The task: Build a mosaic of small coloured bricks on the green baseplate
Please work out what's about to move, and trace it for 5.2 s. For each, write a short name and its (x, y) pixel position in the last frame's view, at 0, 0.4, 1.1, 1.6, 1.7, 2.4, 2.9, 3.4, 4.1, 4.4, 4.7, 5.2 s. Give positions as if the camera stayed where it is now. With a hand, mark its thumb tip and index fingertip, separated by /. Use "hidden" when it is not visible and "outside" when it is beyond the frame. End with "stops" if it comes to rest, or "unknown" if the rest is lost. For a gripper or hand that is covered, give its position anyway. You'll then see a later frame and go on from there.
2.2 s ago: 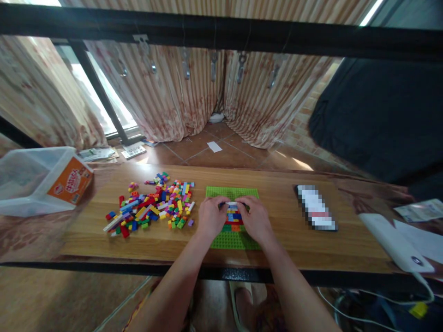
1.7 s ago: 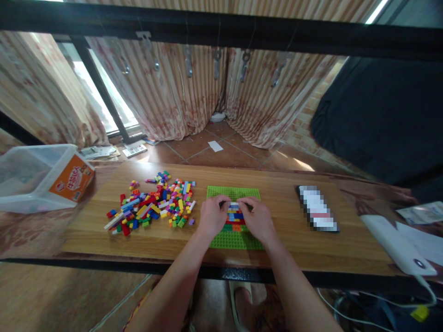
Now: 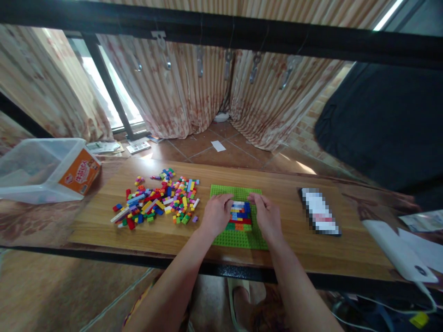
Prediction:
long yellow brick: hidden hidden hidden hidden (211, 202) (240, 213) (241, 211) (242, 209) stops
left hand: (231, 201)/(236, 199) (184, 185)/(189, 183) (182, 207)/(185, 196) (193, 202)/(194, 197) (209, 210)/(213, 203) (235, 217)/(244, 213) (238, 216)/(244, 210) (240, 213)/(245, 202) (241, 212)/(244, 199) stops
right hand: (256, 195)/(248, 196) (260, 194)/(252, 196) (249, 196)/(246, 198) (255, 193)/(251, 196) (258, 193)/(253, 195) (254, 197)/(249, 198) (250, 200)/(244, 199) (252, 200)/(246, 199) (246, 204)/(243, 201) stops

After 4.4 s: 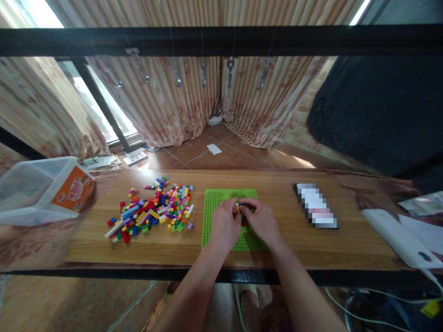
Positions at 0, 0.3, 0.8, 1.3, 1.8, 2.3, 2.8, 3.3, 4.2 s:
long white brick: (190, 210) (190, 210) (190, 210) (190, 210) (190, 210) (190, 210) (192, 208) (197, 201) (222, 210)
left hand: (236, 214)/(240, 201) (236, 214)/(241, 202) (236, 212)/(239, 199) (236, 213)/(241, 199) (235, 213)/(237, 196) (236, 215)/(237, 196) (192, 207)/(194, 205) (195, 202)/(196, 205) (222, 210)/(228, 211)
right hand: (241, 206)/(237, 203) (242, 206)/(236, 203) (241, 207)/(236, 203) (242, 208)/(237, 202) (240, 207)/(237, 202) (239, 207)/(237, 204) (247, 200)/(244, 201) stops

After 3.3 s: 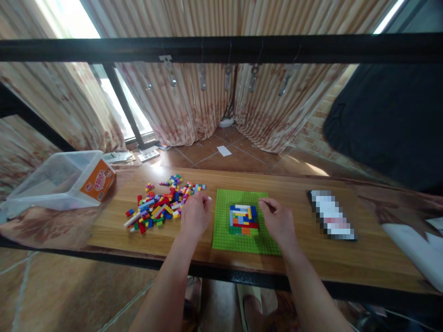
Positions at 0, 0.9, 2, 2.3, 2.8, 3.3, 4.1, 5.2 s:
long white brick: (209, 199) (234, 210) (239, 210) (241, 209) (258, 214) (255, 221) stops
left hand: (208, 200)/(208, 204) (233, 210)/(240, 211) (240, 209)/(242, 209) (242, 211)/(243, 213) (248, 214)/(254, 214) (246, 221)/(250, 222) (248, 220)/(250, 222) (249, 213)/(248, 220)
right hand: (261, 202)/(257, 202) (259, 204)/(253, 205) (258, 205)/(253, 205) (262, 204)/(257, 203) (260, 215)/(255, 214) (257, 222)/(255, 225) (258, 223)/(259, 233) (253, 221)/(253, 228)

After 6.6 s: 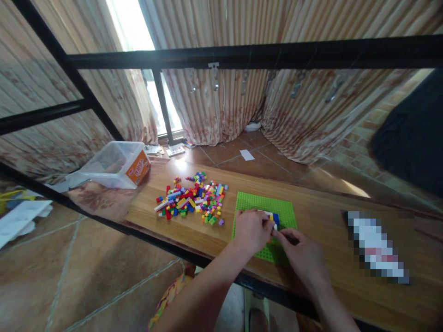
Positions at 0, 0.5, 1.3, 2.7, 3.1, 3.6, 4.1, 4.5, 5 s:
light blue brick: hidden hidden (240, 190) (249, 196) (250, 197) (250, 197) (248, 197) (248, 198) (252, 202)
small yellow brick: hidden hidden (243, 194) (253, 200) (254, 200) (254, 200) (252, 200) (252, 201) (257, 205)
left hand: (272, 221)/(270, 227) (226, 195)/(226, 191) (242, 195)/(240, 198) (257, 204)/(252, 203) (257, 204)/(251, 204) (257, 205)/(253, 205) (256, 204)/(251, 204) (255, 205)/(252, 205) (258, 210)/(258, 210)
right hand: (275, 230)/(277, 238) (279, 224)/(278, 232) (280, 221)/(274, 225) (292, 223)/(288, 221) (286, 224)/(282, 223) (276, 225)/(270, 225) (274, 226)/(270, 227) (276, 226)/(274, 225) (275, 220)/(282, 220)

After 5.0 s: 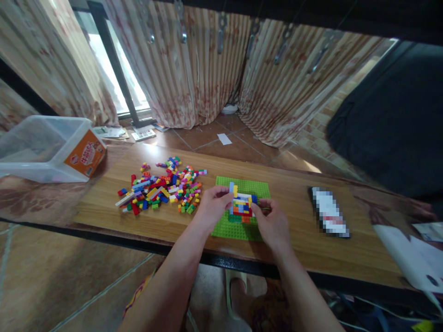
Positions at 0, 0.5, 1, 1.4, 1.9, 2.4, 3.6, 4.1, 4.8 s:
light blue brick: (231, 187) (235, 190) (239, 193) (239, 194) (239, 196) (241, 198) (252, 199) (226, 187) (235, 194)
small yellow brick: (235, 190) (239, 193) (243, 196) (243, 197) (243, 199) (245, 201) (257, 201) (255, 194) (251, 190)
left hand: (237, 194)/(236, 195) (241, 198)/(240, 198) (245, 201)/(243, 200) (244, 201)/(243, 201) (246, 203)/(245, 204) (245, 205)/(247, 205) (261, 209)/(256, 211) (226, 193)/(226, 197) (229, 199)/(235, 199)
right hand: (253, 203)/(259, 202) (250, 203)/(255, 202) (251, 203)/(254, 202) (251, 203)/(254, 200) (256, 205)/(257, 198) (253, 208)/(255, 199) (254, 205)/(252, 207) (259, 197)/(252, 195) (254, 193)/(249, 192)

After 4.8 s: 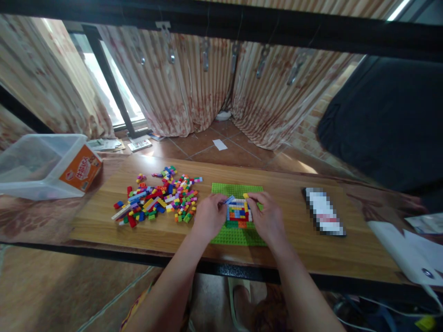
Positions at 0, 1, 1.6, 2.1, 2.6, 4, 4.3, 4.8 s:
small yellow brick: (246, 196) (260, 195) (260, 196) (258, 198) (257, 199) (258, 206) stops
left hand: (225, 206)/(231, 205) (235, 199)/(233, 205) (231, 206)/(233, 206) (235, 204)/(235, 204) (235, 203)/(236, 196) (239, 198)/(241, 201) (238, 197)/(240, 203) (232, 198)/(238, 198)
right hand: (249, 198)/(244, 197) (261, 197)/(258, 191) (261, 199)/(258, 193) (258, 201)/(256, 195) (257, 202)/(255, 197) (259, 208)/(256, 202) (259, 211)/(256, 205) (259, 212)/(256, 206)

